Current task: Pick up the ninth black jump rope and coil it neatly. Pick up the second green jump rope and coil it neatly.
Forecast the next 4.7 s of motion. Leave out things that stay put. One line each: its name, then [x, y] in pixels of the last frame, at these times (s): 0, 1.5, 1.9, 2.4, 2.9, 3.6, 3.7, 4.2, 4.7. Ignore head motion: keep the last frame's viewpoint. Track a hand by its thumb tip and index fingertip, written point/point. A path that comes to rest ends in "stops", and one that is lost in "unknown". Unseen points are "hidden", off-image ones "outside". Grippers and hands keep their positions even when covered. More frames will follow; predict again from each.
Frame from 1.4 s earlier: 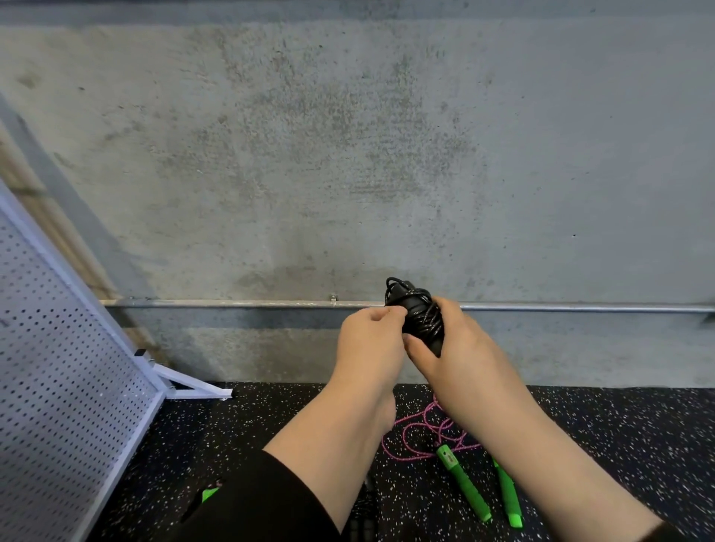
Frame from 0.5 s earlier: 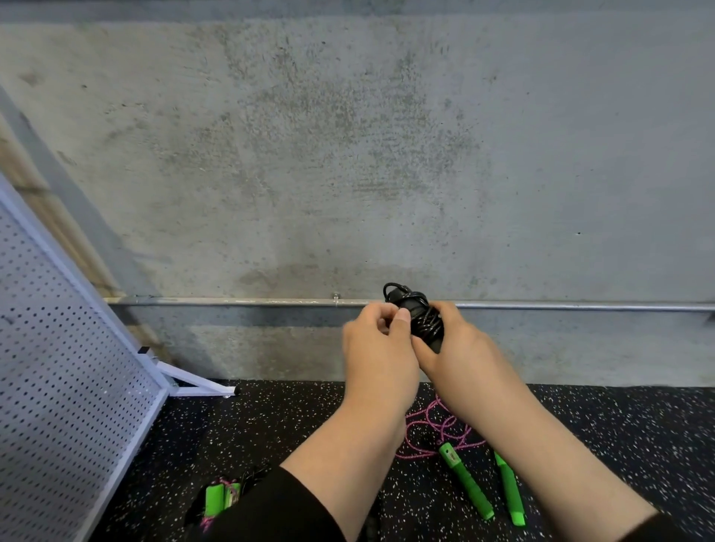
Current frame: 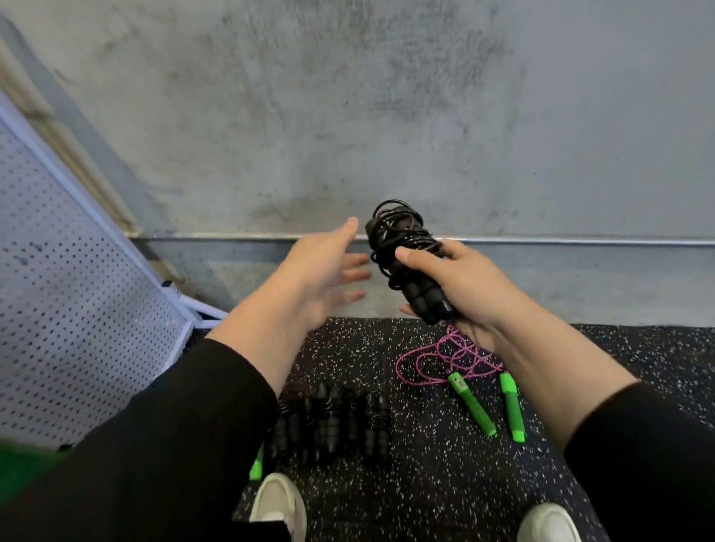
black jump rope: [409, 262] [415, 413] stops
green-handled jump rope with pink cord: [475, 388] [475, 388] [475, 388] [482, 382] [500, 385] [469, 271] [477, 255] [510, 239] [482, 218]
left hand: [358, 222]/[366, 240] [405, 414]/[415, 418] [398, 372]/[404, 377] [440, 359]/[446, 362] [442, 357]/[448, 360] [385, 229]/[388, 221] [384, 201]/[380, 180] [398, 189]/[422, 187] [456, 231]/[463, 233]
right hand: [395, 254]/[402, 255] [409, 427]/[414, 418] [442, 396]/[450, 391] [466, 391]/[480, 393] [498, 403]/[513, 399] [469, 251]/[451, 267] [479, 230]/[452, 249] [536, 201]/[474, 221] [480, 222]/[471, 200]

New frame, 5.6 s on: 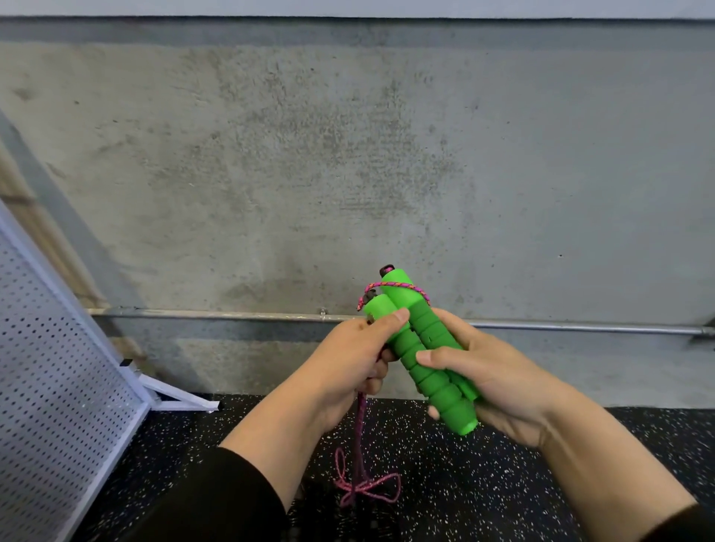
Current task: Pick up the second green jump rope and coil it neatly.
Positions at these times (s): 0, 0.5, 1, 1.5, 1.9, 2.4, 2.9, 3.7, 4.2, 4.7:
green-handled jump rope with pink cord: [420, 348] [396, 322] [420, 319] [404, 320] [415, 325] [410, 307] [399, 331] [401, 305] [400, 300] [398, 313]
left hand: [406, 310]/[399, 337] [396, 290]/[405, 331] [400, 306]/[393, 328] [404, 294]/[409, 328] [404, 311]/[393, 324] [399, 312]/[400, 325] [397, 309]/[388, 329] [401, 300]/[397, 325] [400, 314]/[399, 323] [404, 308]/[399, 322]
right hand: [411, 360]/[399, 316] [414, 355]/[393, 293] [419, 328]/[418, 354] [408, 359]/[415, 284] [454, 306]/[424, 325] [427, 330]/[428, 303] [423, 320]/[411, 314] [417, 341]/[411, 304] [423, 322]/[425, 293] [461, 297]/[404, 335]

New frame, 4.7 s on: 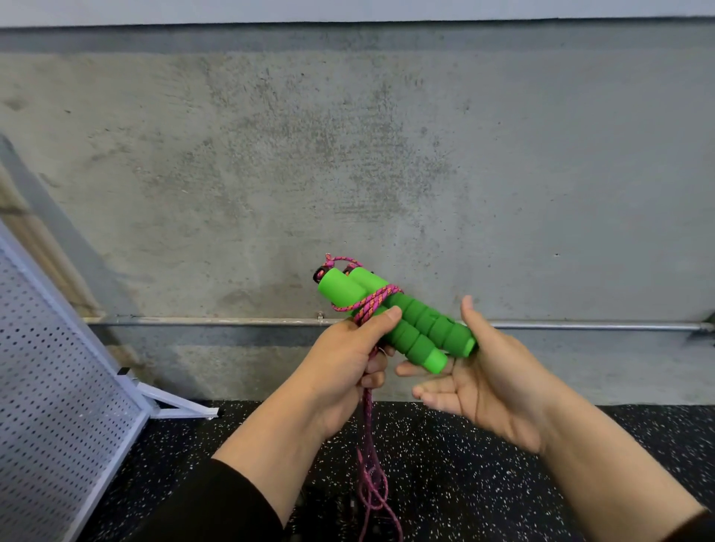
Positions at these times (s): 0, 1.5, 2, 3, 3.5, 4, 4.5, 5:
green-handled jump rope with pink cord: [392, 316] [393, 321] [405, 327] [399, 312] [393, 323] [401, 316] [418, 303] [419, 314]
left hand: [399, 311]/[393, 326] [392, 301]/[383, 330] [402, 315]/[384, 333] [404, 318]/[390, 331] [397, 307]/[383, 335] [405, 317]/[398, 336] [406, 325]/[403, 333] [400, 334]/[414, 352]
right hand: [455, 299]/[399, 339] [410, 355]/[421, 298] [431, 319]/[399, 343] [431, 315]/[409, 324] [394, 366]/[405, 313] [410, 356]/[428, 328] [428, 317]/[435, 285] [432, 325]/[420, 311]

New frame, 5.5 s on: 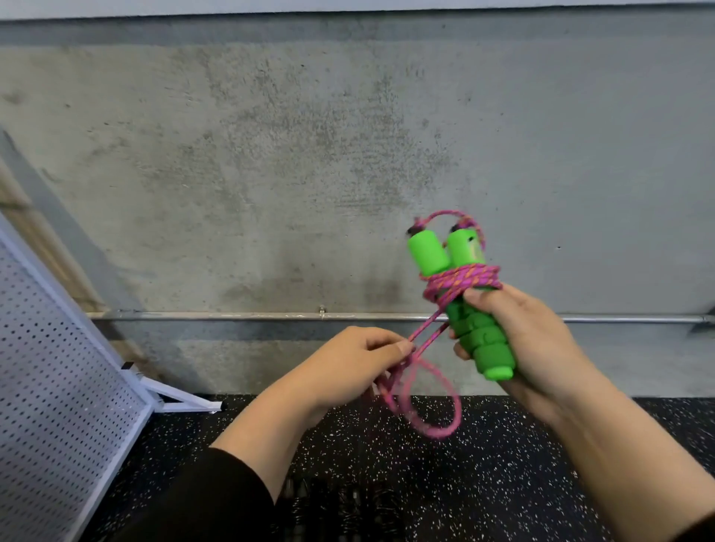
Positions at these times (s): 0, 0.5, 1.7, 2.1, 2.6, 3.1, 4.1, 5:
green-handled jump rope with pink cord: [460, 295] [527, 271] [455, 299] [442, 309] [403, 319] [415, 298] [408, 318] [418, 325]
left hand: [411, 346]/[417, 363] [305, 285]/[301, 303] [391, 333]/[404, 346] [397, 323]/[414, 345] [386, 300]/[378, 333] [396, 298]/[394, 328] [403, 300]/[392, 328] [399, 311]/[387, 331]
right hand: [458, 298]/[445, 293] [521, 270]/[514, 271] [464, 300]/[450, 293] [436, 324]/[454, 291] [425, 311]/[422, 295] [430, 316]/[436, 288] [420, 353]/[421, 295] [437, 304]/[424, 315]

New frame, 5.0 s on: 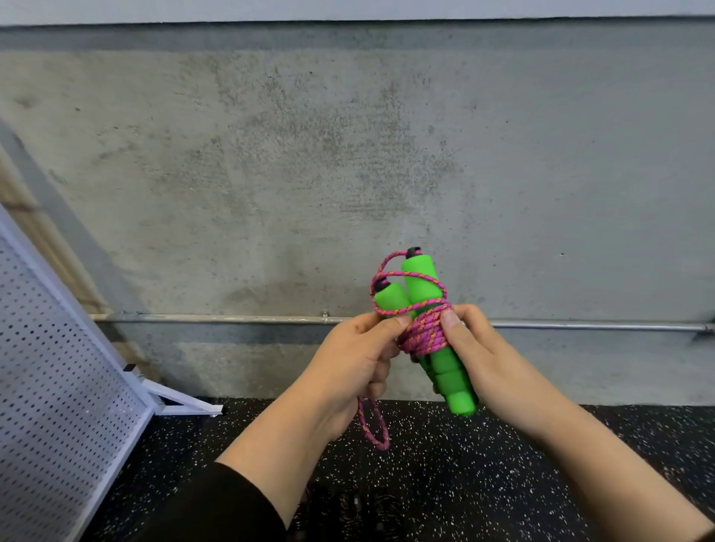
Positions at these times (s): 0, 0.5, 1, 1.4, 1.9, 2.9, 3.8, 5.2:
green-handled jump rope with pink cord: [425, 331] [430, 333] [437, 336] [418, 349] [417, 350] [417, 346] [426, 347] [429, 352]
left hand: [406, 316]/[394, 336] [401, 338]/[413, 336] [381, 290]/[393, 318] [353, 279]/[374, 281] [342, 273]/[364, 261] [369, 291]/[383, 284] [409, 353]/[405, 336] [385, 326]/[392, 314]
right hand: [445, 310]/[431, 320] [418, 339]/[428, 310] [421, 331]/[425, 321] [401, 351]/[400, 331] [400, 347]/[397, 330] [406, 341]/[401, 325] [417, 331]/[409, 331] [419, 323]/[410, 342]

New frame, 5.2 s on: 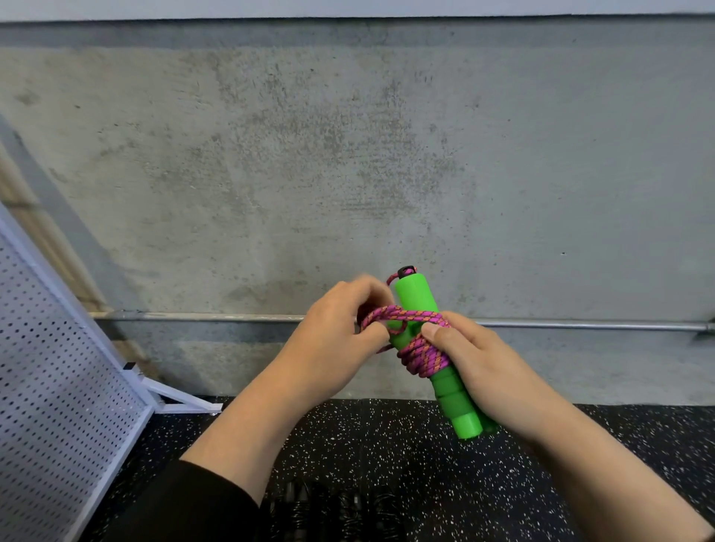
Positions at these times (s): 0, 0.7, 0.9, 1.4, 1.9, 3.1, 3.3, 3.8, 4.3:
green-handled jump rope with pink cord: [430, 351] [437, 349] [436, 350] [440, 335] [439, 323] [262, 338] [70, 302] hidden hidden
left hand: [386, 324]/[393, 313] [398, 316]/[405, 306] [401, 333]/[400, 324] [440, 328]/[440, 331] [398, 292]/[390, 285] [236, 292]/[254, 298] [4, 275]/[10, 259] unknown
right hand: [420, 321]/[411, 341] [430, 313]/[417, 337] [432, 318]/[416, 341] [442, 299]/[412, 304] [417, 323]/[423, 306] [252, 363]/[266, 315] [57, 344]/[88, 265] unknown

